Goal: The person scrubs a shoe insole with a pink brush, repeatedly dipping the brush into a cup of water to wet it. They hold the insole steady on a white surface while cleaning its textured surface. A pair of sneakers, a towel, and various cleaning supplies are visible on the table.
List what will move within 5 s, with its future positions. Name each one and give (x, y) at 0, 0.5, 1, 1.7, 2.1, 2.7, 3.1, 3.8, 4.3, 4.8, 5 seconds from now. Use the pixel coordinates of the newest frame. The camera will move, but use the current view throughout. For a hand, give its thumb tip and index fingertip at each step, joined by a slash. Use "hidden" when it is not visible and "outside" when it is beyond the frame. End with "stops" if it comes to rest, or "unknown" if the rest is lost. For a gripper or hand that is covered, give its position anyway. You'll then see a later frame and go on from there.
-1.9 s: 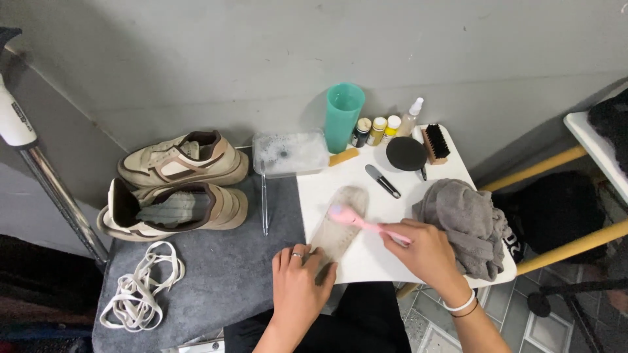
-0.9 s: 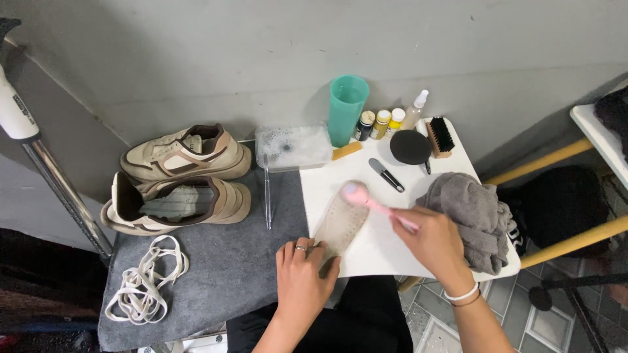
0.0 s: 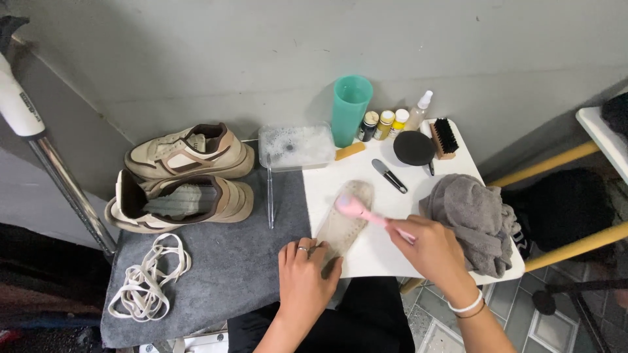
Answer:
pink brush: (379, 220) (381, 219) (384, 212) (372, 225) (385, 211) (384, 215) (371, 228) (370, 227) (367, 226) (369, 220) (375, 211)
right hand: (395, 235)/(388, 228) (396, 232)/(389, 228) (396, 227)/(391, 220) (387, 238)/(383, 228) (397, 224)/(394, 217) (395, 228)/(393, 218) (385, 241)/(382, 231) (382, 240)/(378, 229) (379, 239)/(373, 227) (378, 230)/(371, 222) (383, 227)/(380, 216)

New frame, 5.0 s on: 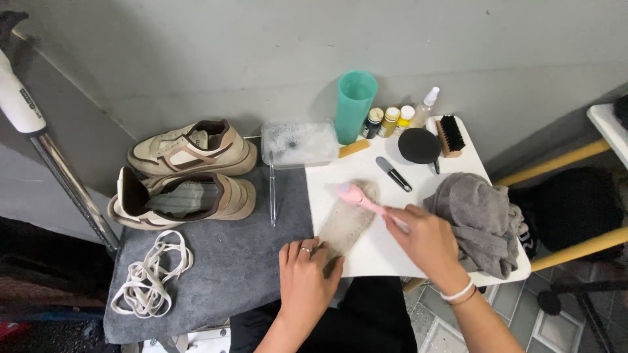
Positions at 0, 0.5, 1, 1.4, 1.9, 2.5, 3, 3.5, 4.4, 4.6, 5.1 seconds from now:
pink brush: (380, 210) (376, 216) (372, 232) (383, 234) (389, 238) (381, 250) (380, 250) (381, 247) (370, 240) (380, 219) (373, 230)
right hand: (388, 227)/(385, 216) (389, 230)/(380, 217) (387, 245)/(382, 233) (397, 251)/(391, 237) (403, 258)/(397, 241) (398, 265)/(393, 253) (399, 263)/(394, 252) (399, 262)/(394, 249) (385, 251)/(381, 239) (394, 229)/(392, 220) (387, 241)/(382, 230)

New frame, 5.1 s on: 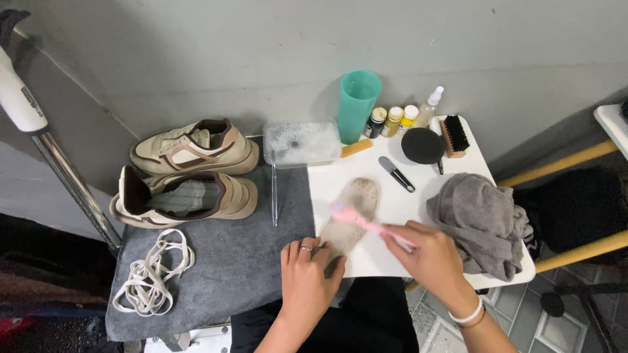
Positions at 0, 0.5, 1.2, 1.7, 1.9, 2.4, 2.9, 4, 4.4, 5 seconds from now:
pink brush: (374, 227) (373, 234) (388, 212) (387, 212) (382, 221) (380, 224) (382, 225) (362, 227) (369, 239) (366, 230)
beige shoe insole: (344, 227) (344, 227) (343, 226) (343, 226) (344, 226) (344, 225) (349, 235) stops
left hand: (341, 261)/(329, 246) (340, 260)/(328, 247) (340, 260)/(327, 246) (339, 260)/(327, 245) (340, 260)/(327, 245) (340, 258)/(328, 245) (365, 274)/(339, 266) (348, 247)/(332, 186) (350, 249)/(326, 177) (349, 249)/(325, 175)
right hand: (388, 238)/(383, 228) (386, 242)/(383, 234) (401, 224)/(400, 216) (399, 222)/(400, 215) (397, 234)/(395, 223) (397, 236)/(393, 224) (393, 251)/(389, 229) (372, 249)/(369, 231) (381, 264)/(377, 245) (376, 252)/(373, 235)

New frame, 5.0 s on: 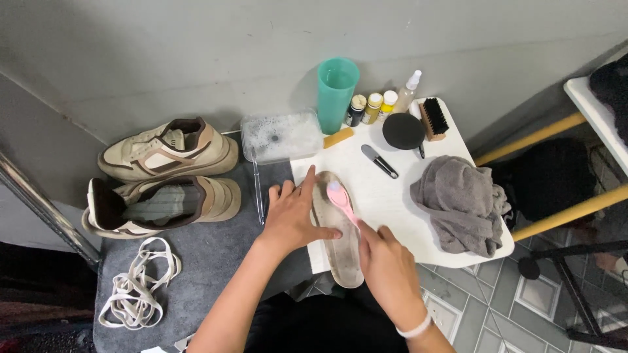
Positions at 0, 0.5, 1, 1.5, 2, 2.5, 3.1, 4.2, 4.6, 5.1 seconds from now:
pink brush: (354, 220) (359, 227) (367, 246) (368, 245) (364, 242) (358, 223) (361, 230) (407, 129) (399, 61) (384, 60)
left hand: (338, 239)/(310, 166) (338, 239)/(310, 167) (341, 240)/(315, 170) (340, 239)/(313, 169) (341, 239)/(313, 168) (339, 238)/(312, 170) (339, 238)/(315, 173) (340, 236)/(318, 179) (340, 231)/(317, 176) (339, 235)/(315, 181)
right hand: (365, 241)/(362, 224) (373, 253)/(368, 235) (381, 278)/(377, 254) (382, 280)/(378, 255) (378, 274)/(374, 249) (369, 255)/(369, 226) (371, 268)/(372, 235) (424, 146)/(416, 135) (406, 55)/(397, 62) (383, 55)/(384, 63)

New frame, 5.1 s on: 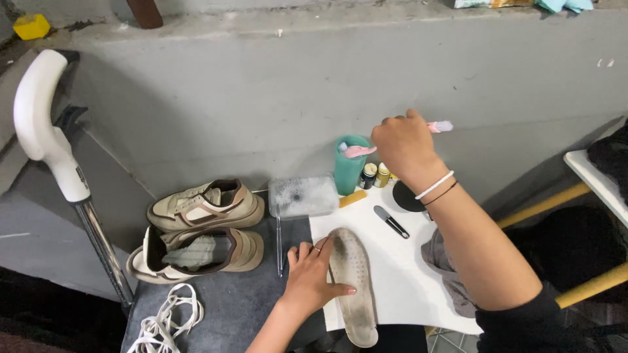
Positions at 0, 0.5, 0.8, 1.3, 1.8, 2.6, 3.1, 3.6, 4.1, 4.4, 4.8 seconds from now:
pink brush: (391, 141) (391, 160) (391, 166) (390, 171) (365, 273) (374, 297) (376, 302) (378, 308) (379, 314) (372, 289) (369, 273)
left hand: (352, 294)/(331, 240) (351, 292)/(333, 238) (347, 286)/(336, 236) (348, 294)/(333, 238) (352, 296)/(323, 224) (354, 299)/(322, 226) (354, 297)/(323, 224) (357, 298)/(325, 226) (355, 298)/(330, 231) (353, 296)/(338, 245) (354, 296)/(341, 244)
right hand: (389, 138)/(391, 144) (407, 162)/(395, 161) (408, 174)/(393, 165) (402, 183)/(394, 171) (371, 291)/(368, 276) (390, 333)/(386, 302) (392, 339)/(386, 309) (392, 343)/(387, 315) (390, 352)/(387, 320) (379, 323)/(379, 291) (375, 303)/(376, 275)

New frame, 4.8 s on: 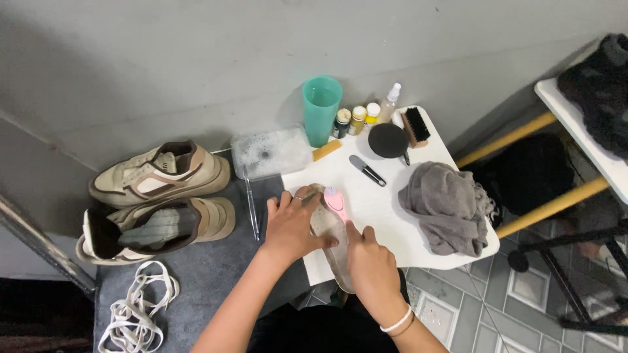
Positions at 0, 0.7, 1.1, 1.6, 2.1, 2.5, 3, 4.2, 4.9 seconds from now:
pink brush: (347, 222) (352, 237) (345, 222) (346, 222) (353, 235) (358, 256) (356, 251) (350, 248) (345, 235)
left hand: (334, 245)/(317, 195) (333, 245)/(315, 197) (330, 243)/(315, 191) (330, 246)/(314, 196) (330, 244)/(312, 194) (330, 246)/(312, 195) (330, 246)/(301, 174) stops
right hand: (355, 249)/(354, 223) (361, 267)/(359, 238) (354, 249)/(351, 221) (352, 244)/(349, 221) (364, 267)/(357, 233) (372, 286)/(368, 259) (371, 276)/(362, 255) (365, 277)/(357, 248) (359, 261)/(353, 233)

